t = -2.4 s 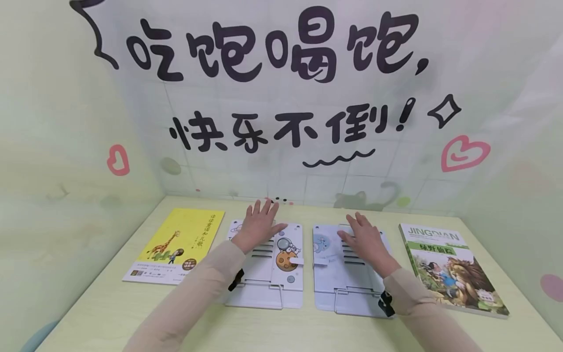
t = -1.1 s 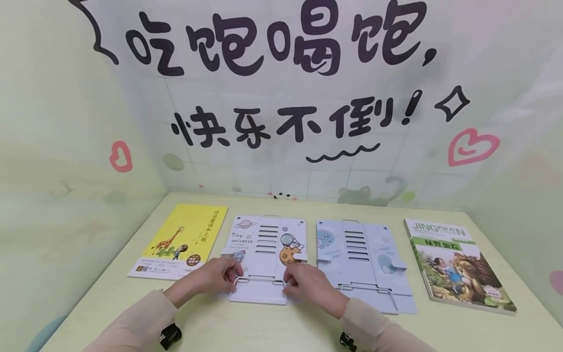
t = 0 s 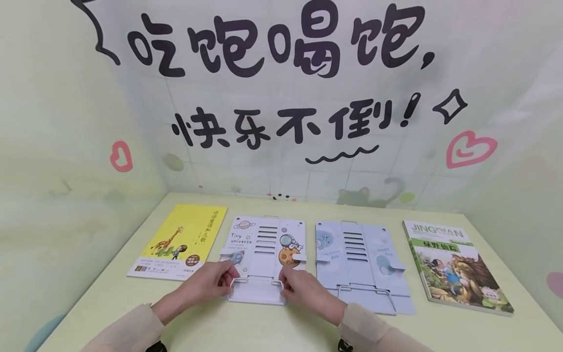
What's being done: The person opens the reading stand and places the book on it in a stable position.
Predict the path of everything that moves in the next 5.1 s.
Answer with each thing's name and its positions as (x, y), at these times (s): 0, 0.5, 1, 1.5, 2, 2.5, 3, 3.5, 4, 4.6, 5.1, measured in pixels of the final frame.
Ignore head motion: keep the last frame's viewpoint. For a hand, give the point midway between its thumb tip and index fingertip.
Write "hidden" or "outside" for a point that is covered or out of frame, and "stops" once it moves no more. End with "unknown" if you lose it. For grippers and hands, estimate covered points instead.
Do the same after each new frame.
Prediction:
left hand: (227, 284) (226, 287) (223, 293) (226, 296) (219, 239) (223, 239) (224, 239) (224, 236) (222, 231) (220, 225) (218, 225)
right hand: (273, 288) (273, 289) (274, 293) (274, 297) (302, 244) (302, 242) (299, 245) (297, 244) (297, 238) stops

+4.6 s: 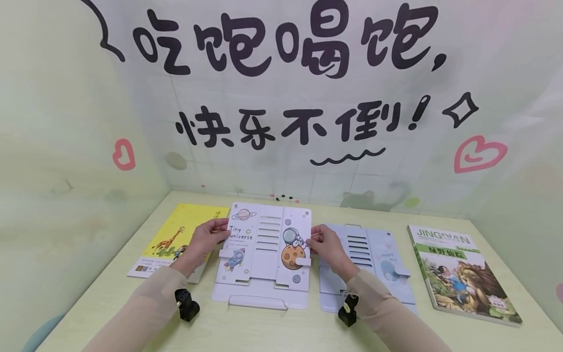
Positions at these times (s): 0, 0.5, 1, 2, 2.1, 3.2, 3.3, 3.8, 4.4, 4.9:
white reading stand with astronaut print: (267, 251) (267, 250) (265, 251) (266, 251) (266, 251) (270, 252) (270, 252) (268, 253) (263, 256) (256, 264)
left hand: (222, 226) (221, 225) (218, 226) (217, 203) (225, 195) (282, 211) (282, 211) (280, 212) (273, 217) (264, 227)
right hand: (300, 238) (300, 238) (301, 240) (304, 245) (304, 245) (305, 247) (305, 247) (313, 243) (308, 238) (303, 234)

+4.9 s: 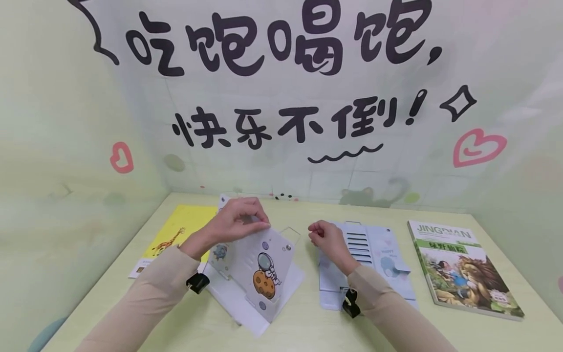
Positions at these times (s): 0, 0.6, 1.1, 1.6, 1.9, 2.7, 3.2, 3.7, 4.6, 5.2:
white reading stand with astronaut print: (252, 264) (245, 273) (243, 276) (243, 275) (244, 271) (244, 256) (241, 253) (240, 254) (249, 254) (253, 254)
left hand: (260, 226) (254, 236) (249, 240) (249, 238) (247, 231) (237, 213) (229, 210) (231, 209) (251, 213) (261, 216)
right hand: (302, 233) (296, 240) (294, 244) (297, 243) (303, 240) (315, 249) (301, 251) (278, 270) (276, 274) (277, 276)

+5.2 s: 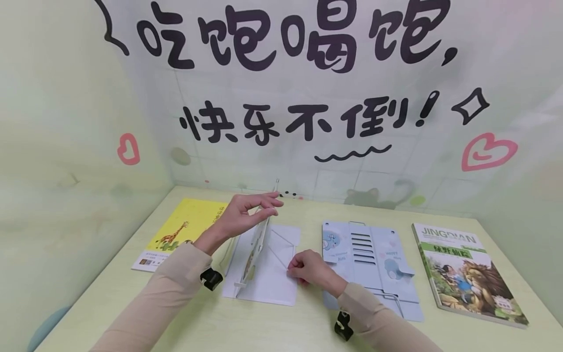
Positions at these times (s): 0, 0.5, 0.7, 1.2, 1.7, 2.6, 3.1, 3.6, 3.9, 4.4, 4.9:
white reading stand with astronaut print: (259, 251) (262, 252) (263, 252) (264, 252) (263, 252) (263, 252) (264, 245) (265, 244) (265, 243) (267, 243) (269, 236)
left hand: (268, 213) (276, 217) (279, 219) (281, 220) (282, 220) (282, 220) (274, 194) (269, 196) (269, 200) (264, 199) (244, 197)
right hand: (281, 273) (281, 274) (281, 273) (281, 273) (281, 273) (282, 274) (268, 284) (247, 280) (245, 276) (254, 277) (277, 263)

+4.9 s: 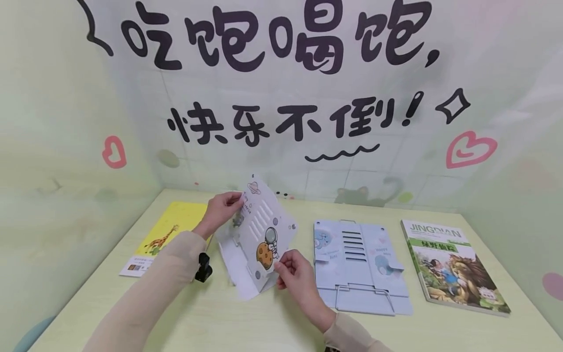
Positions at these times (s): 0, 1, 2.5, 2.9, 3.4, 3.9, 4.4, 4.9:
white reading stand with astronaut print: (261, 237) (254, 224) stops
left hand: (235, 198) (212, 210) (207, 214) (165, 219) (139, 229) (142, 232) (142, 234) (123, 228)
right hand: (269, 263) (291, 227) (298, 213) (237, 246) (199, 268) (195, 261) stops

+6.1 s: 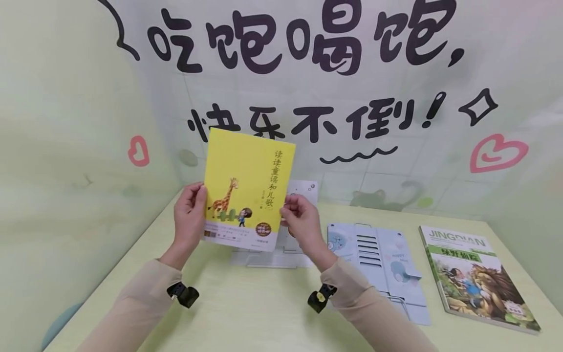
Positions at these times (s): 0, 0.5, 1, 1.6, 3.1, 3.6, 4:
yellow book with giraffe cover: (245, 190) (275, 182) (275, 196) (274, 211) stops
left hand: (199, 187) (230, 183) (232, 198) (233, 209) (240, 206) (297, 235) (320, 261)
right hand: (272, 206) (300, 196) (299, 205) (299, 214) (327, 217) (387, 240) (411, 272)

